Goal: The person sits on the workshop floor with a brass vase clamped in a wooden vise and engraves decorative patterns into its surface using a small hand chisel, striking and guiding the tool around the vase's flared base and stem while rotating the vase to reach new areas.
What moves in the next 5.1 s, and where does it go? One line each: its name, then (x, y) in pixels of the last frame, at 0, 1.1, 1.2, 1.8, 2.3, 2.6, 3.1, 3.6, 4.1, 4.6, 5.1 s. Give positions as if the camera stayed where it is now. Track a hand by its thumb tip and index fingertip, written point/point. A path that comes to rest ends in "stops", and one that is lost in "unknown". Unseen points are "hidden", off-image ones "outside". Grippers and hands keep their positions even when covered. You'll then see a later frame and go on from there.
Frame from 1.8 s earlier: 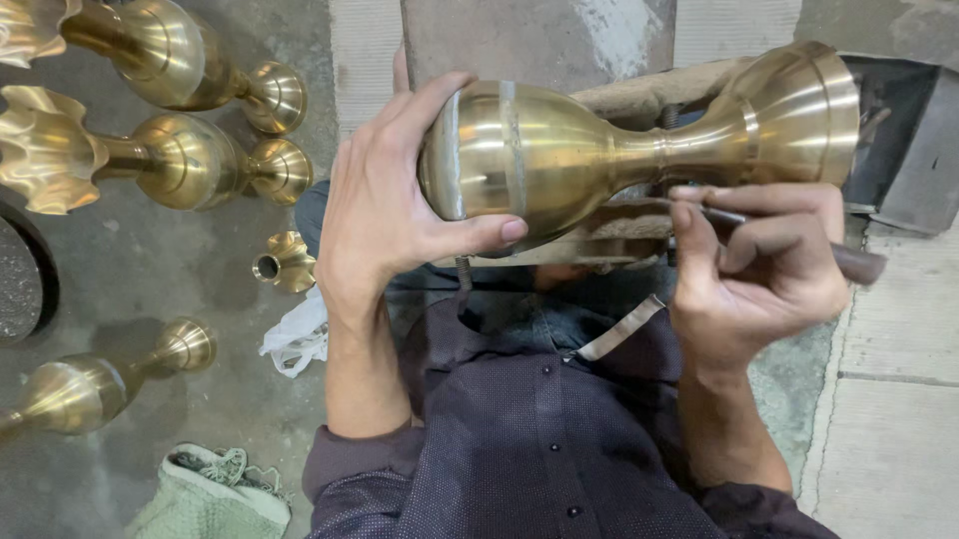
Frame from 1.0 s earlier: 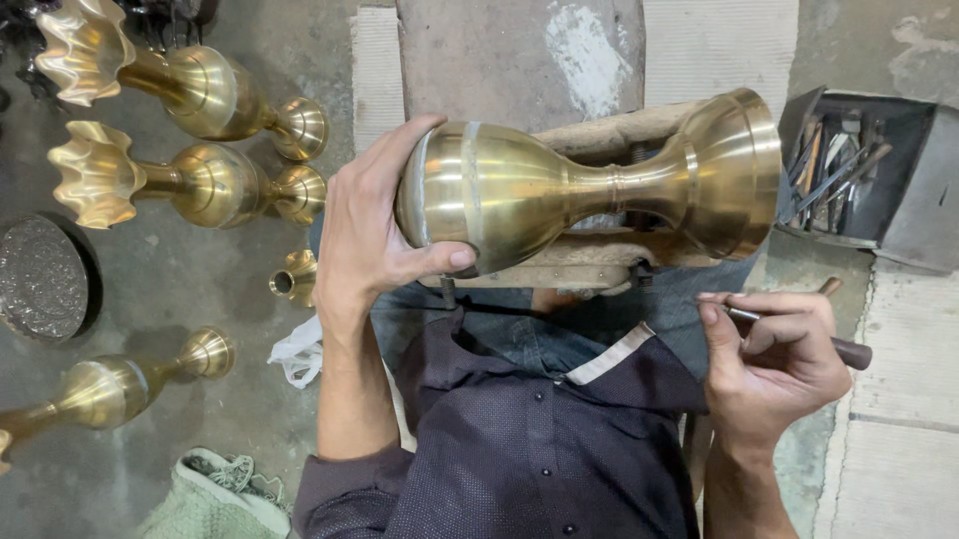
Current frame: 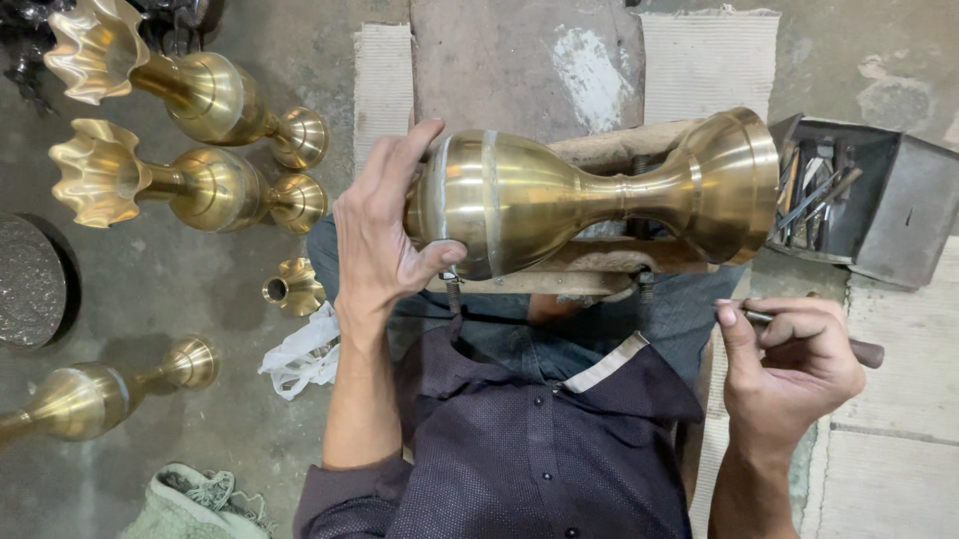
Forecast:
brass vase without a fluted top: (563, 198) (568, 197) (571, 200) (510, 229) (512, 237) (483, 236) (502, 277) (520, 281) (521, 283) (512, 285) (513, 288)
dark-handled engraving chisel: (802, 331) (800, 282) (809, 280) (784, 265) (755, 267) (741, 253) (747, 280) (742, 261) (715, 211) (638, 111) (664, 113)
left hand: (470, 250)/(430, 128) (413, 203)/(415, 176) (407, 205)/(415, 179) (294, 256)/(313, 200) (305, 305)/(288, 215) (293, 289)/(296, 244) (371, 346)/(368, 304) (388, 353)/(390, 306) (388, 354)/(390, 310) (386, 354)/(391, 306) (387, 362)/(414, 298)
right hand: (728, 301)/(755, 337) (729, 256)/(750, 236) (733, 244)/(753, 222) (707, 244)/(708, 243) (698, 236)/(697, 226) (676, 228)/(680, 213) (675, 281)/(700, 289) (675, 245)/(719, 204) (625, 203)/(642, 166) (630, 114)/(581, 133) (604, 135)/(595, 127)

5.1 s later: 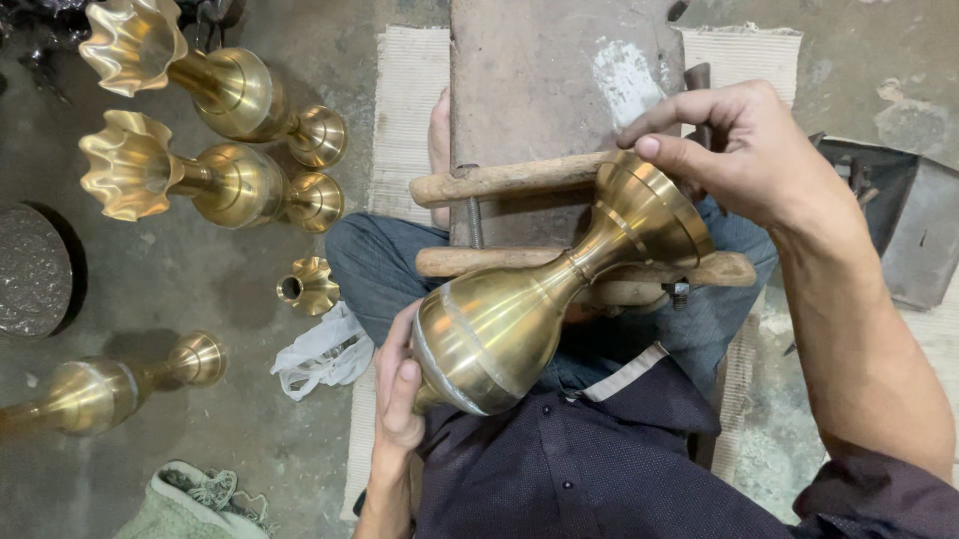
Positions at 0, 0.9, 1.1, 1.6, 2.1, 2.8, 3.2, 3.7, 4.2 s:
brass vase without a fluted top: (539, 295) (577, 303) (580, 299) (581, 304) (593, 303) (632, 288) (632, 292) (631, 296) (671, 268)
dark-handled engraving chisel: (700, 127) (764, 105) (757, 111) (752, 118) (766, 103) (535, 128) (647, 133) (842, 373) (924, 340)
left hand: (411, 366)/(434, 302) (535, 441)/(483, 311) (533, 444)/(486, 314) (536, 446)/(491, 315) (569, 446)/(508, 313) (672, 430)/(589, 302) (681, 424)/(598, 296) (687, 431)/(594, 301) (719, 440)/(622, 286)
right hand: (638, 147)/(627, 138) (681, 160)/(680, 159) (694, 156)/(669, 153) (698, 170)/(665, 159) (692, 172)/(666, 143) (525, 196)/(530, 183) (574, 194)/(567, 150) (776, 385)/(785, 340) (825, 359)/(851, 310)

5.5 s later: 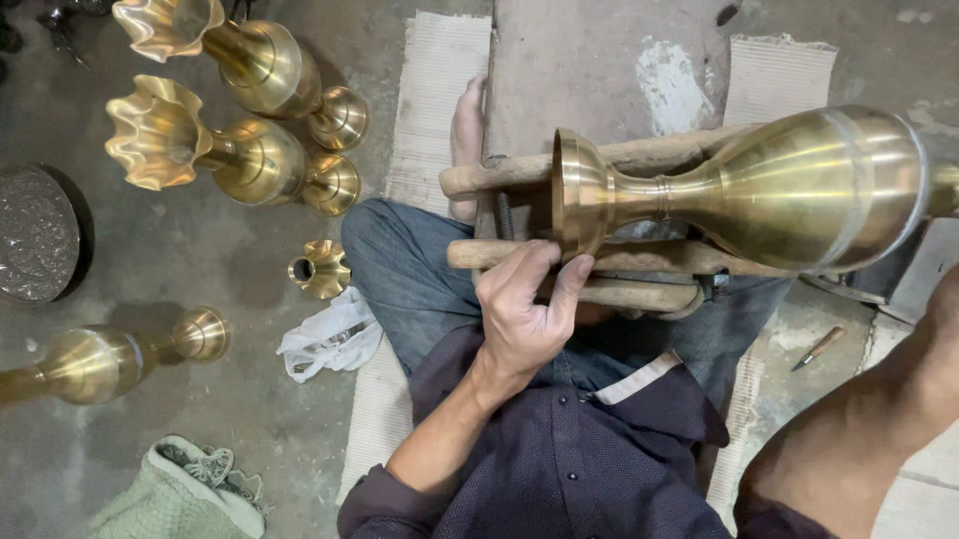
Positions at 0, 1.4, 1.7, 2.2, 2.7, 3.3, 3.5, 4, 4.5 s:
brass vase without a fluted top: (749, 192) (770, 188) (767, 181) (775, 194) stops
left hand: (587, 256)/(562, 257) (585, 270)/(560, 287) (585, 269)/(563, 287) (583, 273)/(565, 284) (585, 273)/(557, 297) (579, 274)/(555, 296) (579, 272)/(558, 290) (577, 260)/(567, 267) (576, 277)/(558, 287)
right hand: (954, 232)/(943, 227) (607, 194)/(623, 211) (607, 193)/(625, 217) (608, 188)/(631, 202) (604, 199)/(628, 222) stops

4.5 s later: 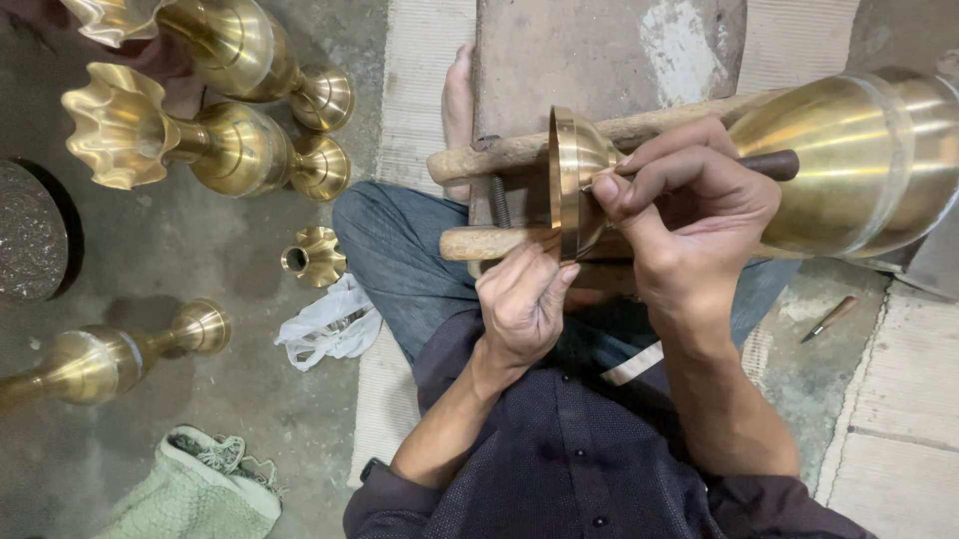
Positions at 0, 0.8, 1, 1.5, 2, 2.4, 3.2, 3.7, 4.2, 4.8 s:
left hand: (577, 261)/(559, 272) (570, 257)/(559, 264) (573, 260)/(557, 274) (572, 240)/(556, 260) (570, 260)/(555, 265) (569, 245)/(556, 258) (566, 259)/(562, 247) (568, 237)/(563, 235) (563, 262)/(555, 268) (566, 239)/(555, 240)
right hand: (602, 179)/(629, 207) (600, 180)/(624, 210) (597, 180)/(622, 213) (594, 184)/(621, 215) (598, 178)/(619, 213) (594, 186)/(621, 216) stops

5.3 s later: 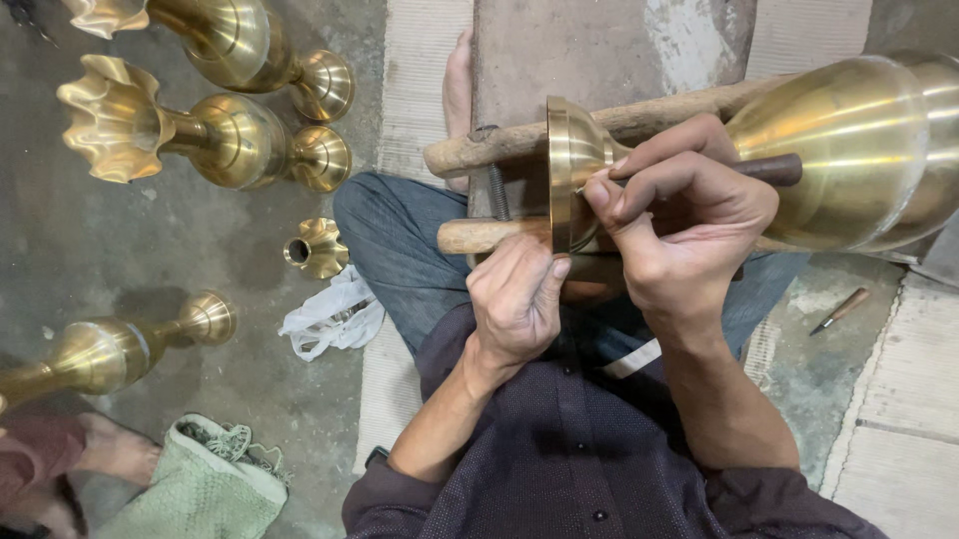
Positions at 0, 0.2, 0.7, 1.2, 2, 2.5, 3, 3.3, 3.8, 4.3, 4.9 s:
left hand: (568, 252)/(558, 258) (567, 242)/(553, 259) (564, 249)/(554, 227) (566, 247)/(557, 243) (571, 252)/(557, 255) (569, 221)/(561, 238) (564, 251)/(555, 252) (573, 266)/(554, 261) (578, 242)/(564, 257) (575, 222)/(553, 246) (573, 241)/(556, 256)

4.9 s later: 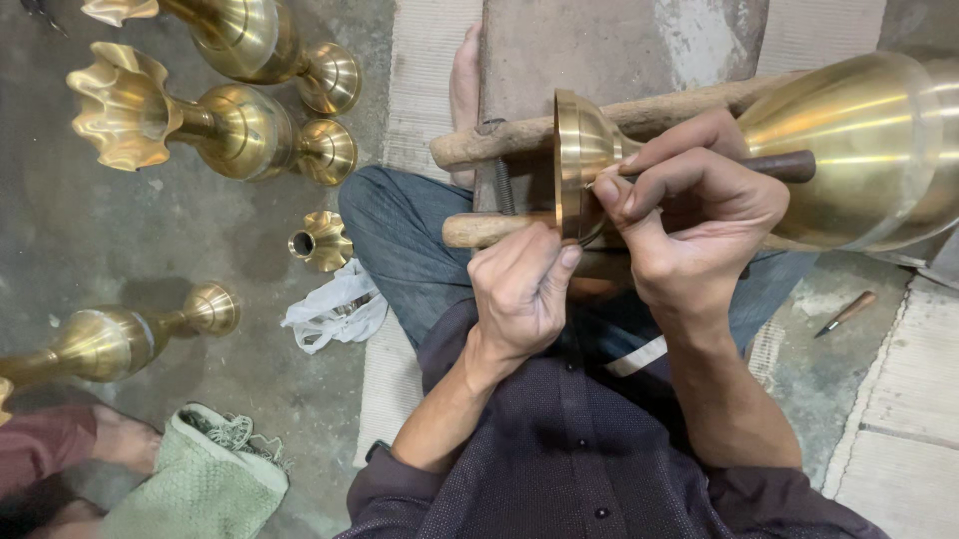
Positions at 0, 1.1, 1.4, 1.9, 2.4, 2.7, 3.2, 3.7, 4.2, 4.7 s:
brass vase without a fluted top: (797, 160) (795, 160) (797, 157) (797, 159) (793, 157) (798, 158) (794, 160) (767, 154) (757, 182) (765, 177)
dark-handled engraving chisel: (701, 177) (700, 177) (699, 172) (701, 177) (696, 167) (700, 172) (697, 179) (749, 226) (733, 281) (670, 195)
left hand: (578, 237)/(560, 252) (577, 228)/(557, 254) (575, 233)/(563, 243) (577, 235)/(557, 258) (574, 242)/(562, 245) (577, 244)/(561, 256) (569, 231)/(560, 227) (558, 267)/(543, 240) (557, 276)/(547, 269) (566, 269)/(562, 255)
right hand: (600, 175)/(628, 208) (602, 176)/(630, 209) (601, 171)/(627, 208) (598, 173)/(625, 204) (604, 165)/(627, 197) (596, 166)/(626, 202) (626, 178)/(653, 207) (655, 204)/(680, 248) (632, 271)/(660, 300) (615, 197)/(649, 201)

